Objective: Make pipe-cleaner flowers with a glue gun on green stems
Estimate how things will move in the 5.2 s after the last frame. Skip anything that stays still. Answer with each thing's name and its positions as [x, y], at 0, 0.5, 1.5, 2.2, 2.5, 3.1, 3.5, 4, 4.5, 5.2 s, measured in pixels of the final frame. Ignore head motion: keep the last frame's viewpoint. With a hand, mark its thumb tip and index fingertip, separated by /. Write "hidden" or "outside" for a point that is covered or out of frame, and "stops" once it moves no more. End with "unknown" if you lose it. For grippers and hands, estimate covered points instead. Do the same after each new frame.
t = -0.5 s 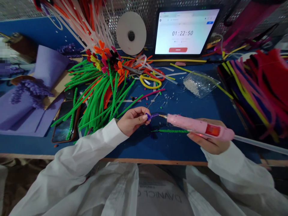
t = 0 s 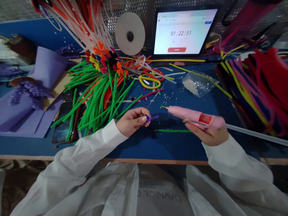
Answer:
green pipe-cleaner stem with purple petals: [176, 131] [176, 131] [163, 139] [165, 143] [164, 143] [165, 143] [165, 144] [163, 145] stops
purple pipe-cleaner petal piece: [152, 118] [148, 114] [153, 127] [156, 141] [156, 141] [157, 145] stops
left hand: [149, 118]/[148, 117] [145, 114]/[145, 112] [150, 124]/[152, 124] [155, 137]/[155, 142] [154, 137]/[155, 143] [155, 139]/[156, 146] stops

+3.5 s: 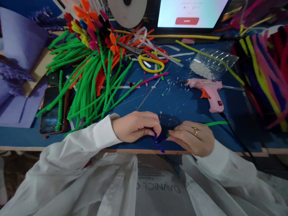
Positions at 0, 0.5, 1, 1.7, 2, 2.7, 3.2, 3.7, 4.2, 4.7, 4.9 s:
green pipe-cleaner stem with purple petals: [168, 136] [165, 137] [165, 138] [165, 138] [165, 138] [171, 137] [172, 140] stops
purple pipe-cleaner petal piece: [160, 137] [160, 137] [159, 138] [159, 139] [160, 139] [159, 141] [161, 144] [166, 143] [170, 141] stops
left hand: [157, 131]/[157, 139] [156, 131]/[158, 139] [157, 132]/[157, 139] [156, 132]/[158, 139] [158, 134]/[161, 138] [158, 135]/[162, 141] [159, 139]/[166, 143] [161, 138]/[169, 140] [165, 138]/[170, 137] stops
right hand: [168, 134]/[171, 135] [170, 134]/[166, 135] [168, 136]/[166, 134] [168, 135]/[166, 135] [168, 135]/[166, 135] [168, 138]/[171, 135] [164, 144]/[170, 137] [170, 142]/[174, 136] [171, 144]/[174, 135] stops

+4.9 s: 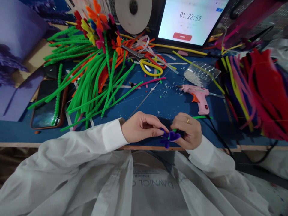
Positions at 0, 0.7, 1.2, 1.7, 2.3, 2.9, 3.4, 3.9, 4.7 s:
green pipe-cleaner stem with purple petals: [174, 131] [174, 133] [175, 139] [176, 141] [175, 140] [174, 140] stops
purple pipe-cleaner petal piece: [169, 136] [169, 140] [166, 145] [167, 145] [167, 145] [166, 145] stops
left hand: [165, 134]/[170, 133] [165, 136]/[171, 136] [164, 143]/[171, 143] [166, 144]/[174, 142] [165, 144]/[174, 143] [165, 144]/[175, 143] [165, 144]/[175, 143] [165, 144]/[173, 143] [165, 144]/[172, 142]
right hand: [171, 137]/[171, 134] [173, 140]/[173, 135] [167, 145]/[174, 137] [169, 145]/[174, 138] [172, 151]/[173, 138] [172, 150]/[172, 138] [172, 150]/[172, 139] stops

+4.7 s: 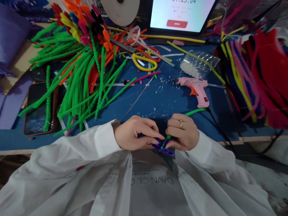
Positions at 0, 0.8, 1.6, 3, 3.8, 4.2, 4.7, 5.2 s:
left hand: [160, 143]/[168, 141] [162, 144]/[165, 136] [160, 140]/[161, 141] [160, 142]/[162, 144] [161, 143]/[161, 145] [160, 142]/[162, 144] stops

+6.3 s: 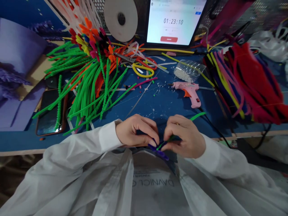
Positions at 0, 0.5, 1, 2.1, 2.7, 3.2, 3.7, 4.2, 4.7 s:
green pipe-cleaner stem with purple petals: [171, 139] [165, 125] [158, 128] [158, 129] [158, 129] [158, 130] [167, 118] [169, 113] [188, 109]
purple pipe-cleaner petal piece: [154, 149] [154, 134] [153, 132] [153, 134] [153, 134] [153, 134] [156, 126] [154, 119] [150, 107]
left hand: [158, 144]/[160, 148] [155, 130]/[157, 131] [154, 128]/[156, 130] [154, 129]/[157, 131] [154, 129]/[156, 132] [155, 130]/[156, 132] [154, 123]/[157, 123] [144, 98]/[147, 99] [125, 85]/[126, 75]
right hand: [159, 150]/[166, 140] [155, 132]/[163, 125] [154, 130]/[161, 125] [154, 132]/[161, 126] [153, 132]/[160, 126] [153, 131]/[160, 126] [160, 126]/[161, 121] [158, 120]/[161, 115] [155, 107]/[157, 107]

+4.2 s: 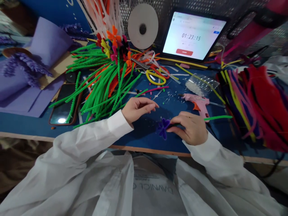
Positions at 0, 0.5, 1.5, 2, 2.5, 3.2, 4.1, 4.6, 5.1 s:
pink hot glue gun: [199, 103] [199, 103] [203, 102] [198, 103] [217, 110] [202, 117] stops
green pipe-cleaner stem with purple petals: [178, 124] [196, 123] [184, 123] stops
purple pipe-cleaner petal piece: [162, 127] [159, 114] [163, 107] stops
purple pipe-cleaner petal piece: hidden hidden hidden [158, 90] [160, 107] stops
left hand: [157, 105]/[158, 106] [138, 90]/[141, 80] [136, 72]/[135, 73] [158, 91]/[153, 89] [160, 107]/[154, 105] [162, 109]/[157, 107] [162, 109]/[157, 107] stops
right hand: [167, 129]/[169, 124] [164, 115]/[165, 115] [200, 107]/[202, 109] [198, 113]/[204, 112] [211, 119]/[209, 112] [189, 124]/[188, 129] [188, 125]/[187, 131] [188, 125]/[189, 132] [189, 124]/[190, 131]

